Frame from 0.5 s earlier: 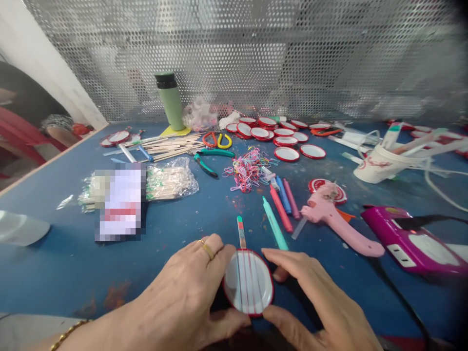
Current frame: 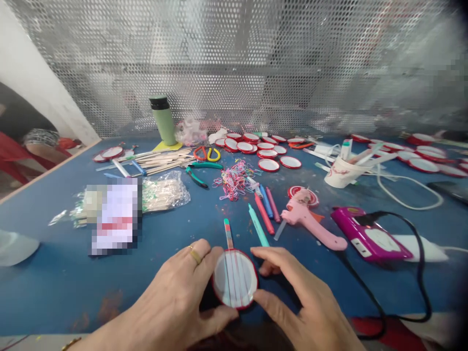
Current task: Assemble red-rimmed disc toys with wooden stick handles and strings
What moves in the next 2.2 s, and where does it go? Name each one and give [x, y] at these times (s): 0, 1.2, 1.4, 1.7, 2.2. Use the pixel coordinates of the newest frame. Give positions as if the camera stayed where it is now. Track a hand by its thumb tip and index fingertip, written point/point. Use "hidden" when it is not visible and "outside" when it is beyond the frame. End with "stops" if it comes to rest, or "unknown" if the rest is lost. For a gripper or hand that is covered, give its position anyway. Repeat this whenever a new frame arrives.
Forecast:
red-rimmed disc toy with stick handle: [235, 278] [246, 257] [239, 260] [231, 263] [226, 266]
left hand: [223, 298]/[229, 262] [223, 282]/[224, 273] [224, 262]/[220, 276] [221, 256]/[215, 269] [207, 252]/[211, 259]
right hand: [256, 288]/[256, 255] [240, 274]/[262, 225] [227, 271]/[248, 228] [212, 278]/[238, 238] [207, 291]/[228, 242]

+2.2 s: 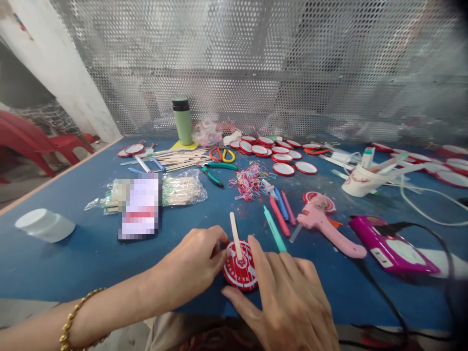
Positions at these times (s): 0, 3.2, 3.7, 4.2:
red-rimmed disc toy with stick handle: [241, 264] [246, 251] stops
left hand: [228, 248]/[231, 255] [201, 134]/[208, 137] [191, 157]/[195, 156] [189, 160]/[193, 158]

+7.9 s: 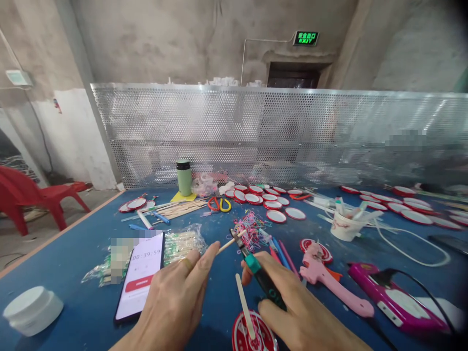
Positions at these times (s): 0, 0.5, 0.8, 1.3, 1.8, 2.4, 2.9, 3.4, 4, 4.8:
teal-handled cutting pliers: [260, 274] [255, 279] [257, 279] [259, 281] [257, 281] [250, 263] [242, 257] stops
thin wooden stick: [224, 247] [227, 247] [227, 248] [227, 249] [226, 250] [214, 252] stops
left hand: [204, 269]/[225, 239] [202, 272]/[223, 243] [207, 274]/[225, 244] [209, 275]/[226, 246] [205, 276]/[225, 251] [200, 265]/[208, 269] [202, 269]/[208, 265] [204, 274]/[209, 266] [204, 270]/[209, 266] [202, 267]/[207, 263]
right hand: [265, 303]/[245, 289] [260, 303]/[247, 289] [264, 302]/[244, 275] [269, 310]/[243, 279] [269, 310]/[251, 295] [249, 282]/[244, 275] [246, 268]/[243, 271] [246, 267]/[240, 271] [247, 268]/[242, 271] [249, 270]/[244, 270]

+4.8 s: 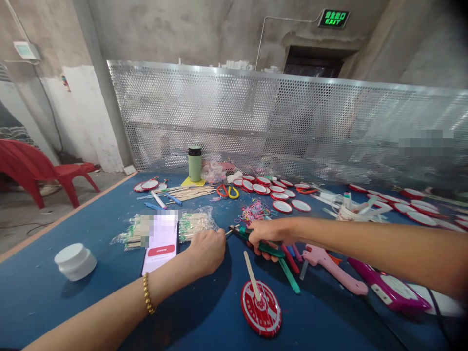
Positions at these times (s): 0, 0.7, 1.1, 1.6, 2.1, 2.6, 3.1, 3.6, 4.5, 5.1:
teal-handled cutting pliers: [254, 240] [227, 186] [226, 186] [238, 189] stops
short cut piece of wooden stick: hidden [233, 222] [233, 222] [234, 229] [235, 239] [237, 248] [241, 254] [229, 270] [232, 268] hidden
pink hot glue gun: [325, 261] [325, 261] [325, 261] [325, 261] [325, 261] [325, 261] [325, 261] [325, 261] [365, 257] [302, 252]
left hand: [215, 244]/[218, 242] [199, 194]/[201, 195] [219, 210]/[219, 214] [230, 221]/[229, 222] [231, 225]/[231, 228] [229, 252]/[233, 253] [230, 255]/[234, 259] [225, 267]/[226, 278] [221, 267]/[226, 275] [221, 269]/[228, 275]
right hand: [258, 249]/[253, 249] [227, 195]/[233, 194] [222, 187]/[232, 185] [252, 159]/[254, 155] [376, 323]/[362, 303] [325, 315]/[314, 306] [313, 312]/[301, 304] [344, 273]/[345, 269] [355, 263]/[348, 252] [301, 259]/[297, 279]

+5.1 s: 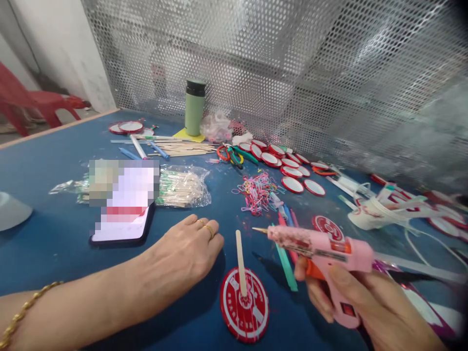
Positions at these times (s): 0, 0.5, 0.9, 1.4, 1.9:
pink hot glue gun: [327, 255] [303, 250] stops
right hand: [323, 263]/[301, 280] [296, 253]/[309, 300] [291, 255]/[301, 292] [292, 258]/[312, 298] [291, 258]/[307, 296]

